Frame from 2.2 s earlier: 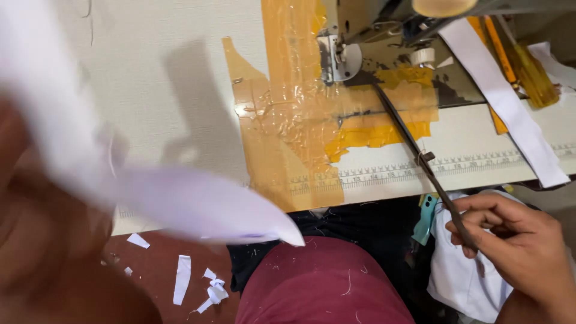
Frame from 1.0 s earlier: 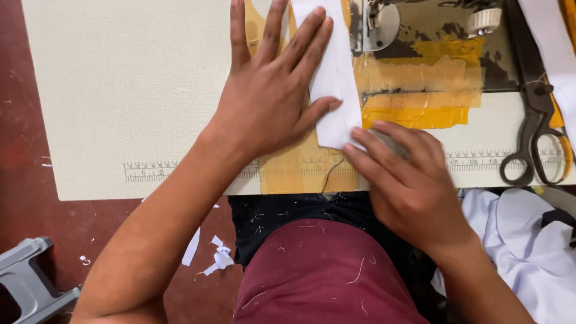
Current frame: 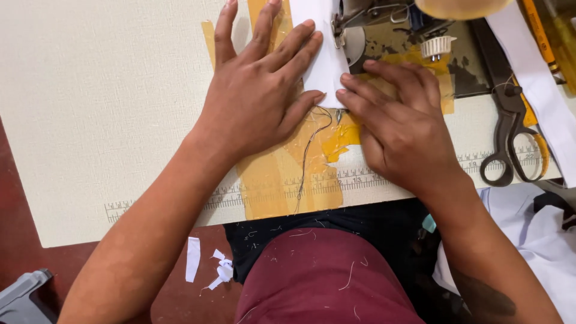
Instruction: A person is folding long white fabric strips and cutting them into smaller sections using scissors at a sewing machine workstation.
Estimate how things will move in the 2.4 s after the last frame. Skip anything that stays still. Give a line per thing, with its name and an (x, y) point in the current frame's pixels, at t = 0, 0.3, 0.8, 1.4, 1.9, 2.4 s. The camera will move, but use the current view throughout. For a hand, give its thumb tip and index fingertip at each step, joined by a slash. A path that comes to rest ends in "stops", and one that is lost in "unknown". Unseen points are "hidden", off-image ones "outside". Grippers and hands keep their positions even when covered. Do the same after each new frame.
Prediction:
white fabric strip: (317, 22) (325, 34) (322, 28) (328, 23) (323, 20) (323, 24)
left hand: (326, 92)/(320, 33) (333, 69)/(326, 7) (309, 117)/(331, 72) (334, 112)/(339, 72) (319, 95)/(330, 62) (317, 95)/(326, 60)
right hand: (363, 111)/(336, 92) (375, 95)/(347, 69) (371, 94)/(343, 73) (375, 90)/(347, 72) (371, 87)/(342, 66) (375, 88)/(340, 60)

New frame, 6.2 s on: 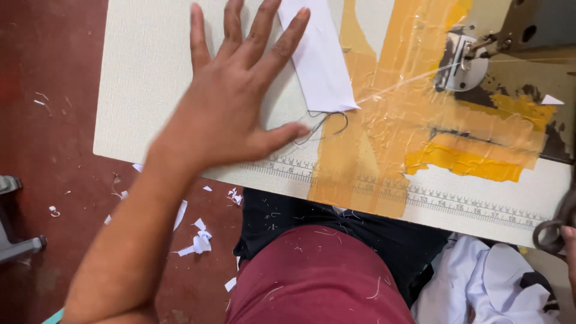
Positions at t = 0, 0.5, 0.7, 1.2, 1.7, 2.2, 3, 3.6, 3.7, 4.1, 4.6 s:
white fabric strip: (315, 45) (298, 45) (298, 45) (298, 45) (298, 45) (298, 45) (404, 206) (438, 224) stops
large black tailor's scissors: hidden hidden hidden (355, 198) (406, 242) (399, 188) outside outside stops
short dark thread: (328, 124) (328, 124) (328, 124) (274, 159) (233, 138) (194, 119) stops
left hand: (316, 138)/(310, 26) (241, 163)/(218, 164) (279, 141)/(261, 126) (270, 142)/(259, 147) (258, 95)/(236, 63) (316, 129)/(300, 98) (393, 187)/(393, 148) (418, 100)/(398, 26) (418, 111)/(419, 42) (427, 168)/(433, 68) (426, 165)/(446, 102)

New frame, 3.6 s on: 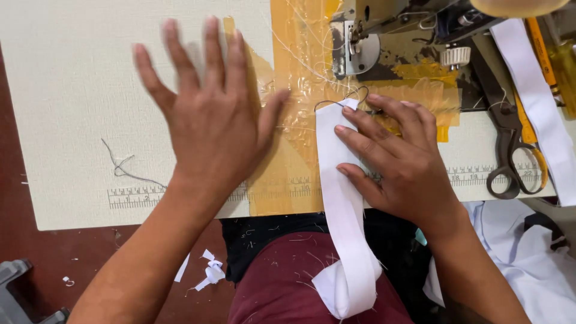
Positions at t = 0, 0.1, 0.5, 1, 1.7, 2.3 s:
long dark thread: (342, 101) (342, 101) (342, 101) (341, 92) (222, 54) (195, 36)
left hand: (303, 102)/(263, 39) (309, 111)/(285, 49) (338, 160)/(315, 65) (339, 157)/(339, 93) (221, 13)/(180, 2) (352, 167)/(343, 121)
right hand: (337, 164)/(338, 130) (337, 164)/(339, 130) (342, 166)/(340, 134) (344, 164)/(342, 118) (344, 168)/(347, 111) (390, 111)/(396, 70)

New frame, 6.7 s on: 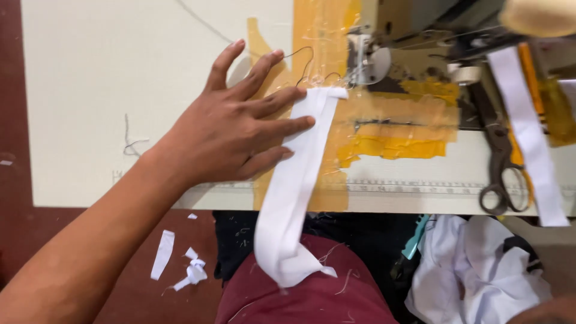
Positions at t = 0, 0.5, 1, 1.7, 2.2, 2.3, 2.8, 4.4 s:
white fabric strip: (288, 193) (252, 173) (250, 165) (241, 182) (245, 189) (245, 190) (245, 191) (291, 177)
large black tailor's scissors: (495, 137) (438, 186) (410, 210) (353, 227) (341, 221) (342, 221) (345, 223) (348, 206)
left hand: (292, 152)/(311, 124) (258, 157)/(245, 139) (261, 160)/(252, 143) (250, 174)/(254, 175) (254, 179)/(259, 183) (254, 179)/(258, 185) (256, 179)/(260, 186) (302, 165)/(271, 182)

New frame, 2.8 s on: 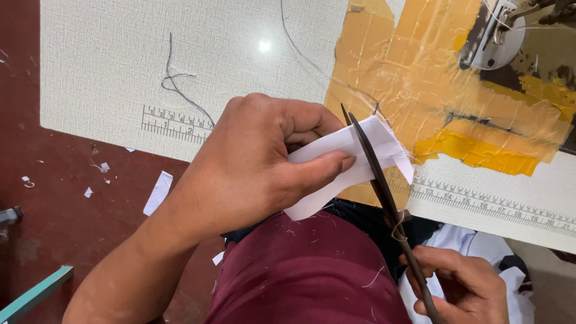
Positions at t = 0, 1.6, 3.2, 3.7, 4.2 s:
white fabric strip: (328, 171) (409, 171) (361, 18) outside outside
large black tailor's scissors: (395, 221) (414, 206) hidden hidden hidden
small white fabric offcut: hidden (472, 109) (438, 48) stops
left hand: (347, 159)/(346, 168) (423, 158)/(377, 171) (353, 93)/(303, 64) (371, 86)/(341, 77) (416, 106)/(402, 76)
right hand: (416, 305)/(413, 253) (395, 287)/(407, 240) unknown

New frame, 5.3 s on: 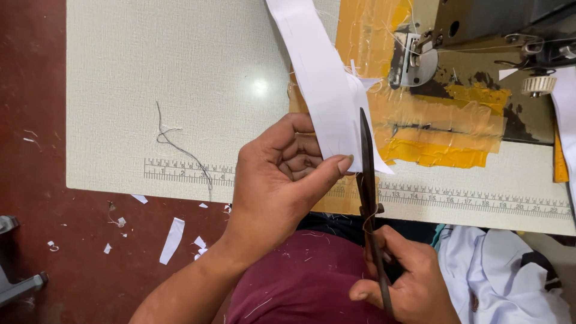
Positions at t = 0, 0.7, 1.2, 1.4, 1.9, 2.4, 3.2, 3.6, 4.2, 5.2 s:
white fabric strip: (320, 76) (324, 81) (324, 79) (323, 81) (322, 82) (322, 81) (260, 68) (266, 91) (269, 128) (270, 137)
large black tailor's scissors: (370, 209) (372, 213) (373, 212) (373, 210) (372, 211) (372, 211) (391, 231) (393, 238) (386, 244) (354, 234)
left hand: (347, 160)/(339, 137) (346, 160)/(337, 136) (347, 159)/(337, 133) (347, 157)/(336, 131) (345, 158)/(335, 130) (345, 158)/(335, 129) (272, 133)/(265, 91) (258, 158)/(263, 109) (237, 194)/(265, 143) (241, 208)/(275, 180)
right hand: (355, 293)/(379, 270) (357, 291)/(381, 274) (355, 287)/(383, 276) (354, 284)/(383, 274) (354, 282)/(385, 276) (352, 286)/(384, 276) (390, 307)/(417, 292) (404, 307)/(424, 295) (411, 299)/(438, 288) (379, 307)/(414, 281)

